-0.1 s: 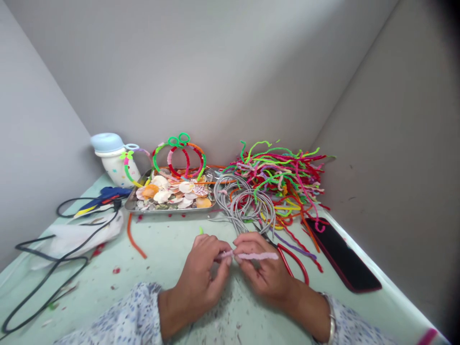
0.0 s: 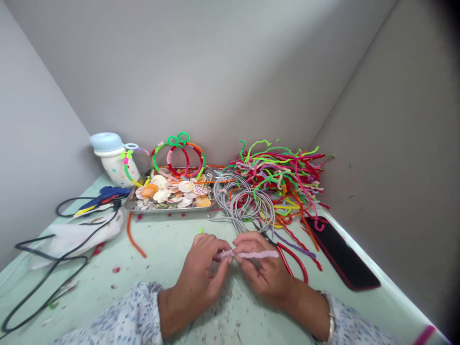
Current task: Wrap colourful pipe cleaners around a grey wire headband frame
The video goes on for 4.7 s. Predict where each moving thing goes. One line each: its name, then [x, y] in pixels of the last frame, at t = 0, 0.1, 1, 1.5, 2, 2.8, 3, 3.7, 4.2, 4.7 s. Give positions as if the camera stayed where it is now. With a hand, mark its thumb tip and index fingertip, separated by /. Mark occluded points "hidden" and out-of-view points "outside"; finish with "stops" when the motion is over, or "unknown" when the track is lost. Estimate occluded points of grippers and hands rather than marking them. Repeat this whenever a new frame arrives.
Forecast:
grey wire headband with purple and green wrapping: [221, 255] [222, 256] [223, 261] [225, 264] [226, 269] [229, 265] [224, 258] [214, 255] stops
pale pink pipe cleaner: [254, 255] [254, 256] [251, 248] [249, 245] [248, 246] [245, 243] [252, 238] [255, 243] [245, 246] [241, 242]
left hand: [228, 256]/[231, 258] [228, 256]/[231, 258] [230, 260]/[231, 266] [230, 262]/[229, 272] [232, 266]/[231, 275] [234, 268]/[234, 272] [218, 254]/[220, 240] [229, 255]/[227, 266] [222, 244]/[219, 253] [231, 249]/[224, 258]
right hand: [242, 256]/[234, 255] [242, 257]/[235, 256] [240, 256]/[236, 257] [240, 256]/[236, 261] [241, 257]/[238, 264] [239, 253]/[241, 266] [246, 246]/[246, 258] [246, 256]/[243, 262] [234, 255]/[229, 254] [236, 252]/[233, 259]

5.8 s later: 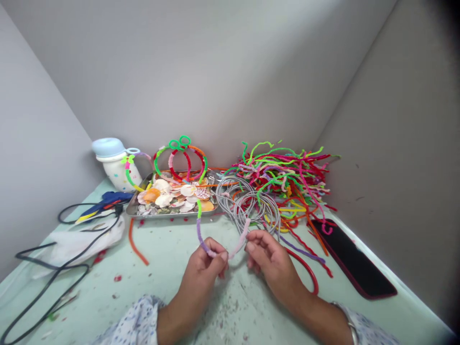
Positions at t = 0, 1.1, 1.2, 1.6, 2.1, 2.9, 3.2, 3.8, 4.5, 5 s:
grey wire headband with purple and green wrapping: [214, 255] [222, 241] [220, 242] [219, 253] [211, 248] [206, 249] [207, 248] [207, 248] [210, 247] [211, 248]
pale pink pipe cleaner: [241, 241] [245, 231] [245, 231] [241, 231] [225, 224] stops
red-handled scissors: [298, 262] [298, 262] [298, 262] [298, 262] [298, 262] [289, 235] [293, 236] [302, 226] [301, 233] [301, 233]
yellow pipe cleaner: hidden hidden hidden hidden hidden [287, 257] [291, 267] [295, 252] stops
left hand: [229, 252]/[224, 260] [229, 254]/[228, 261] [227, 255]/[227, 251] [227, 254]/[232, 253] [216, 243]/[221, 245] [217, 244]/[224, 245] [218, 244]/[224, 246] [217, 244]/[223, 246] [222, 248]/[226, 254] [223, 246]/[223, 255]
right hand: [248, 242]/[248, 241] [248, 243]/[247, 244] [248, 244]/[246, 245] [247, 249]/[246, 245] [252, 268]/[245, 263] [297, 247]/[292, 247] [301, 254]/[294, 250] [306, 236]/[302, 233] [230, 235]/[230, 245] [229, 241]/[228, 248]

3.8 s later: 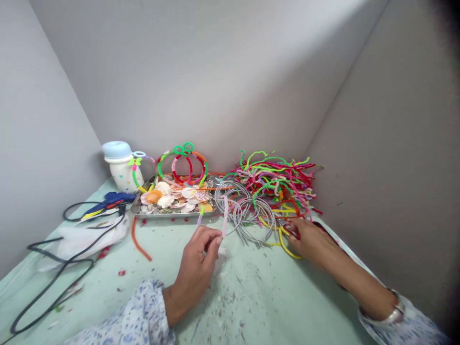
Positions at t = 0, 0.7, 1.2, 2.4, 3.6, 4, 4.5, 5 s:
pale pink pipe cleaner: [225, 220] [226, 225] [225, 223] [226, 229] [227, 229] [227, 238] [226, 248] [225, 249]
right hand: [297, 236]/[293, 233] [231, 230]/[230, 240] [230, 235]/[228, 243] [233, 231]/[232, 240] [235, 231]/[233, 239] [234, 232]/[233, 241] [239, 227]/[236, 235] [238, 228]/[235, 236]

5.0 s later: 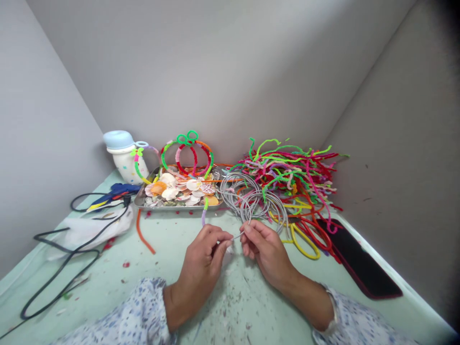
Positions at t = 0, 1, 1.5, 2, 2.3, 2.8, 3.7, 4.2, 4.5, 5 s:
pale pink pipe cleaner: [229, 247] [237, 242] [244, 253] [246, 252] [249, 259] [251, 268] [246, 262] [250, 260] [250, 255] [243, 242]
left hand: [226, 240]/[233, 241] [228, 242]/[232, 248] [231, 243]/[234, 251] [232, 242]/[235, 253] [233, 242]/[235, 252] [236, 243]/[236, 253] [228, 245]/[232, 248] [227, 244]/[230, 248] [228, 244]/[232, 250] [230, 245]/[233, 251]

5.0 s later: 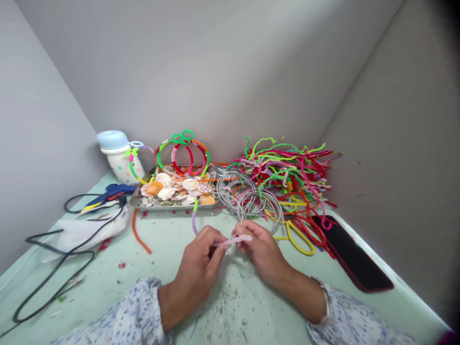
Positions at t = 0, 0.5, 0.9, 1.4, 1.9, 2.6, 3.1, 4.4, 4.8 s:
pale pink pipe cleaner: [238, 240] [232, 233] [229, 230] [231, 229] [232, 230] [225, 227] [225, 225] [226, 225] [225, 232]
left hand: [226, 243]/[229, 249] [224, 241]/[227, 246] [225, 241]/[225, 249] [225, 240]/[225, 246] [224, 242]/[224, 247] [226, 241]/[223, 250] [227, 241]/[224, 244] [224, 242]/[232, 239] [222, 241]/[230, 239]

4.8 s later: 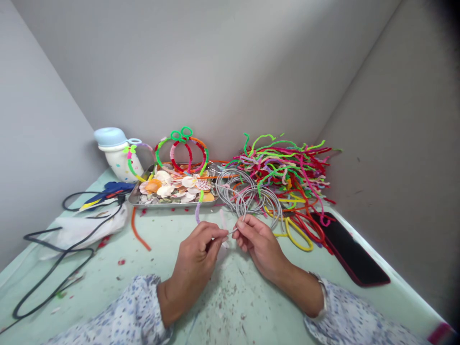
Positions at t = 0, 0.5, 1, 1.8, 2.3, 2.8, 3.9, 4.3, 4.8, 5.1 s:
pale pink pipe cleaner: [224, 228] [225, 241] [225, 244] [227, 243] [227, 240] [230, 246] [234, 258] [234, 257] [237, 255] [238, 246]
left hand: [221, 237]/[228, 235] [222, 238]/[228, 235] [222, 237]/[228, 238] [223, 237]/[227, 242] [224, 235]/[229, 237] [224, 236]/[229, 245] [225, 240]/[227, 249] [226, 242]/[228, 247] [223, 240]/[226, 244] [222, 239]/[225, 243]

